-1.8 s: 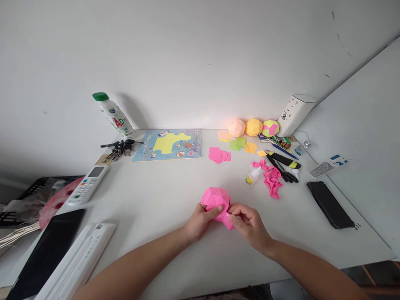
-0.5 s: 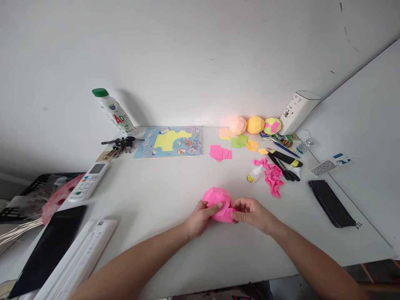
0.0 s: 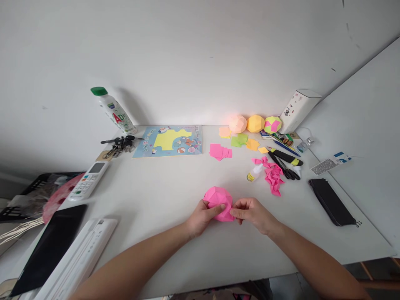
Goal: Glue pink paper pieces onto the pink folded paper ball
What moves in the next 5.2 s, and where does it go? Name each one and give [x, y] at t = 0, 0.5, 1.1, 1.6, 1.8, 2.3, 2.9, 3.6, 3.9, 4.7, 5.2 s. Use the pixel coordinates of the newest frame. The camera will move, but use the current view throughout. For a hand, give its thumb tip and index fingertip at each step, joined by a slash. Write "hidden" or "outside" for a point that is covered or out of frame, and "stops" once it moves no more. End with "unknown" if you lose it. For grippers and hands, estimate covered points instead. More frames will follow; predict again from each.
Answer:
pink folded paper ball: [219, 203] [219, 204] [218, 202] [221, 201] [220, 200] [219, 202] [219, 201] [224, 200] [223, 200] [229, 215] [228, 219]
left hand: [226, 205]/[229, 208] [227, 206]/[230, 209] [228, 214]/[230, 207] [227, 212]/[230, 207] [229, 215]/[232, 208] [231, 217]/[230, 209] [230, 216]/[231, 211] [222, 200]/[230, 207] [216, 194]/[227, 198] [226, 218]/[228, 222] [225, 213]/[227, 216]
right hand: [230, 211]/[233, 216] [230, 211]/[233, 216] [229, 213]/[234, 213] [233, 207]/[240, 206] [232, 207]/[240, 207] [229, 212]/[235, 207] [231, 207]/[236, 206] [235, 198]/[235, 199] [242, 189]/[240, 200] [233, 201]/[226, 196] [233, 207]/[224, 197]

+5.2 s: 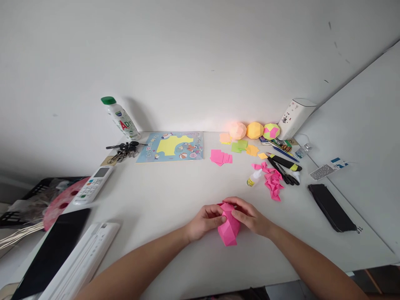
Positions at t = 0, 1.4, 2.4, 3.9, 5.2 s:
pink folded paper ball: [228, 223] [230, 225] [229, 228] [228, 228] [214, 207]
small glue bottle with yellow label: [254, 178] [251, 177] [252, 215] [252, 213] [229, 183]
left hand: [226, 218]/[228, 220] [225, 212]/[227, 215] [228, 213]/[229, 220] [229, 212]/[227, 221] [213, 192]/[215, 198]
right hand: [233, 211]/[224, 202] [249, 182]/[251, 172] [251, 215]/[254, 208] [250, 213]/[253, 208] [226, 184]/[230, 179]

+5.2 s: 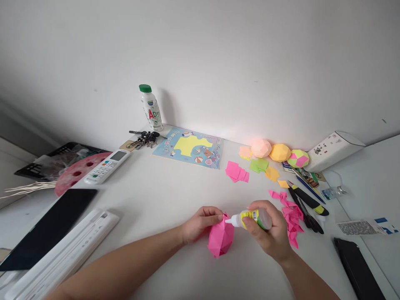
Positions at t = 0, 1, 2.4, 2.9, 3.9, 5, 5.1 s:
small glue bottle with yellow label: [250, 219] [249, 216] [244, 213] stops
left hand: [224, 217]/[224, 225] [224, 217]/[226, 224] [220, 211]/[219, 218] stops
right hand: [245, 216]/[250, 212] [245, 214]/[248, 208] [252, 210]/[246, 206] [249, 212]/[244, 206] stops

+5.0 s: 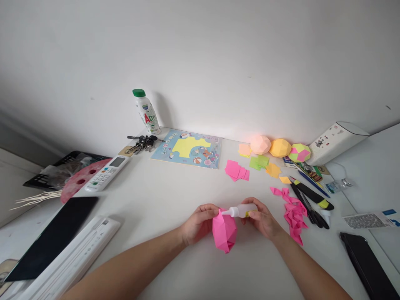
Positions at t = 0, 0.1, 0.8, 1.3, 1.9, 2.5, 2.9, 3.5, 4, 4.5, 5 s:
pink folded paper ball: [224, 231] [224, 231] [224, 231] [224, 232] [224, 237] [227, 247] [225, 254] [228, 265] [228, 271] [227, 271] [228, 267]
small glue bottle with yellow label: [242, 211] [242, 211] [242, 210] [240, 210] [252, 196] [259, 193] stops
left hand: [219, 210]/[218, 218] [219, 211]/[218, 218] [219, 211]/[218, 218] [219, 212]/[218, 218] [220, 219]/[219, 225] [223, 232]/[221, 238] [223, 239]/[223, 244] [225, 243]/[226, 248] [225, 248]/[225, 254] [227, 255]/[229, 260] [230, 252]/[229, 258]
right hand: [249, 213]/[244, 205] [249, 213]/[244, 205] [248, 215]/[244, 205] [246, 216]/[244, 205] [250, 205]/[248, 194] [250, 200]/[260, 190] [245, 235]/[240, 229] [234, 260]/[237, 251] [234, 264]/[240, 264] [238, 267]/[242, 274] [239, 265]/[244, 274]

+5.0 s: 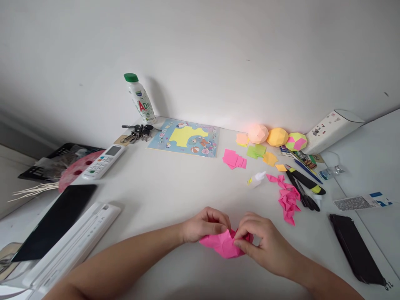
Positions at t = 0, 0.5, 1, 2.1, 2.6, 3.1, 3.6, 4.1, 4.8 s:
pink folded paper ball: [226, 243] [227, 244] [226, 245] [227, 245] [227, 246] [227, 243] [232, 219] [229, 213] [231, 211]
left hand: [227, 231]/[226, 236] [227, 232]/[224, 237] [229, 235]/[222, 240] [228, 235]/[225, 239] [229, 233]/[225, 238] [231, 226]/[224, 235] [218, 196]/[230, 201] [222, 218]/[229, 198] [223, 217]/[227, 193]
right hand: [235, 241]/[240, 249] [234, 238]/[239, 245] [233, 237]/[237, 240] [231, 235]/[236, 236] [230, 232]/[235, 233] [229, 230]/[235, 229] [243, 213]/[250, 216] [237, 212]/[237, 204] [238, 212]/[239, 204]

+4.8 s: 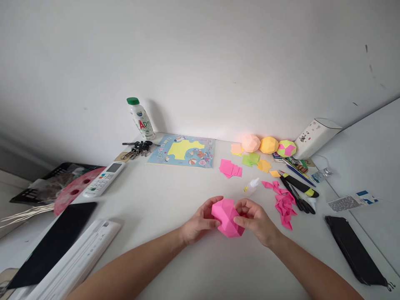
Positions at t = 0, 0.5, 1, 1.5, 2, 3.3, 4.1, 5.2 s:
left hand: [220, 224]/[224, 201] [217, 212]/[223, 213] [218, 210]/[224, 201] [220, 222]/[223, 199] [219, 221]/[224, 200] [220, 209]/[228, 205] [219, 206]/[225, 206] [216, 208]/[219, 195]
right hand: [235, 218]/[235, 211] [234, 224]/[234, 213] [235, 216]/[239, 206] [234, 211]/[234, 207] [237, 207]/[235, 208] [232, 222]/[229, 213] [231, 224]/[228, 214] [235, 225]/[229, 213]

